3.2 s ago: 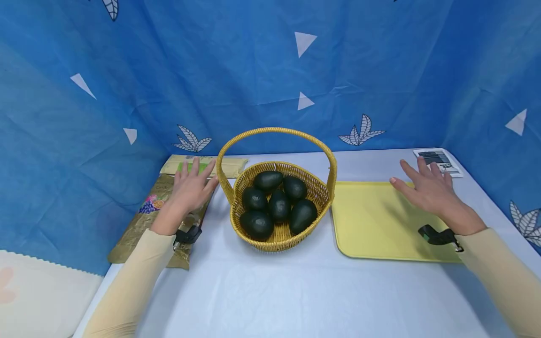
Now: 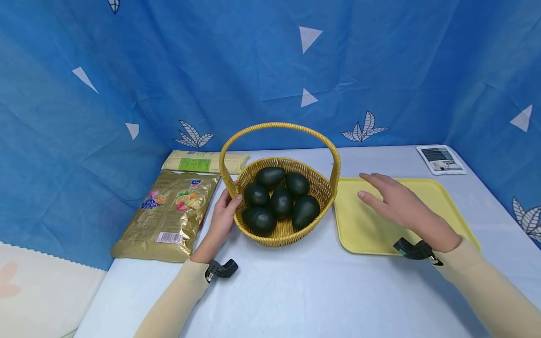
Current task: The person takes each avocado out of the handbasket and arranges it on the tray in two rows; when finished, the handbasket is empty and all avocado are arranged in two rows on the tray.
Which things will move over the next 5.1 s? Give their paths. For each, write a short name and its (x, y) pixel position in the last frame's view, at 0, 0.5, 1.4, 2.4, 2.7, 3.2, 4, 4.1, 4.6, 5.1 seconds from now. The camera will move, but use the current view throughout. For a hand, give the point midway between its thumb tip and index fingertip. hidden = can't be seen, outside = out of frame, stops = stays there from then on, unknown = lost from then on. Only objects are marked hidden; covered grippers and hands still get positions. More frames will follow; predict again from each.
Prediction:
right hand: (360, 185) (323, 207) (295, 208) (295, 212) (294, 213) (294, 206) (297, 200) (299, 200) (301, 201) (309, 200)

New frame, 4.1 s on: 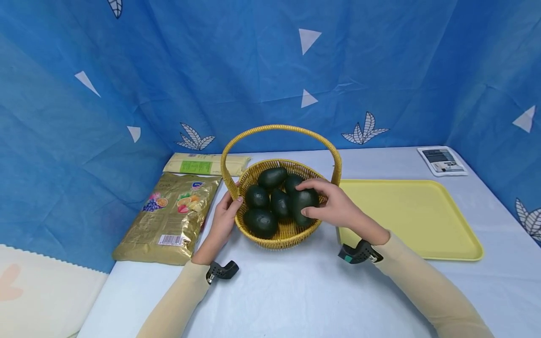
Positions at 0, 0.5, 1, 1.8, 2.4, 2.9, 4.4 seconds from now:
dark green avocado: (304, 207) (307, 208) (313, 206) (354, 206) (358, 188) (353, 189) (349, 192)
right hand: (300, 201) (302, 203) (310, 202) (353, 202) (357, 181) (351, 183) (347, 185)

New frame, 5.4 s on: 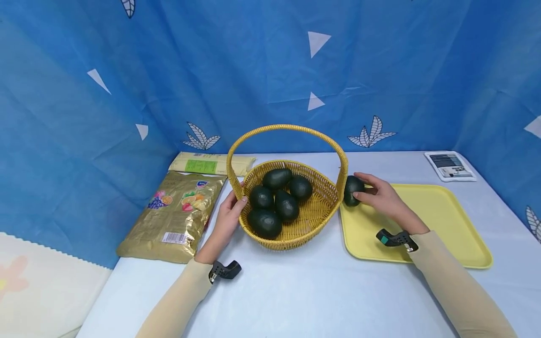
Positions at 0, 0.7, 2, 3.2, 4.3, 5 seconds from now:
right hand: (356, 183) (359, 181) (330, 202) (280, 209) (286, 213) (285, 212)

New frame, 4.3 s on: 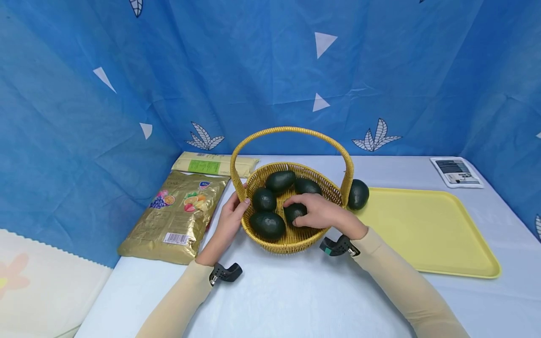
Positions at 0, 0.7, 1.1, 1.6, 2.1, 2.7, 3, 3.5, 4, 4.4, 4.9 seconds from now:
dark green avocado: (295, 213) (295, 213) (296, 210) (307, 206) (340, 216) (396, 202) (399, 195) (400, 195) stops
right hand: (289, 216) (288, 215) (288, 211) (302, 203) (338, 212) (396, 195) (399, 188) (397, 188) (401, 186) (403, 185) (414, 179)

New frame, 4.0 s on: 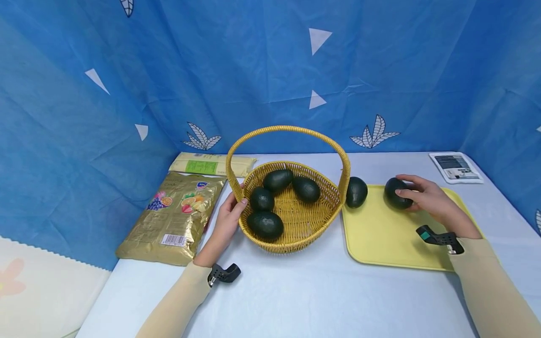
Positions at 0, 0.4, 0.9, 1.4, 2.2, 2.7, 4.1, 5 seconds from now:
dark green avocado: (265, 224) (265, 224) (265, 224) (265, 224) (265, 224) (265, 224) (274, 228) (325, 212)
right hand: (400, 183) (402, 182) (413, 176) (392, 178) (299, 202) (269, 211) (267, 234) (323, 209)

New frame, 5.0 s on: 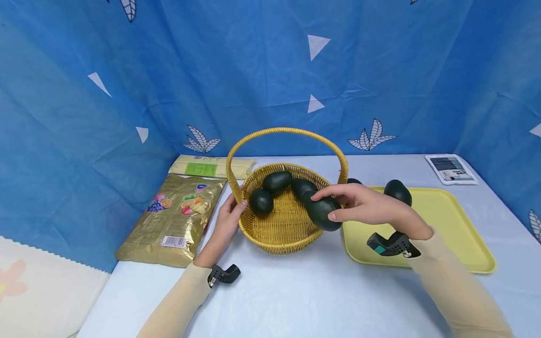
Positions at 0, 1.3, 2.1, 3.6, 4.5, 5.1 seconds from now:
dark green avocado: (324, 212) (442, 192) (450, 199) stops
right hand: (322, 209) (443, 186) (448, 191) (453, 187) (464, 173) (412, 183)

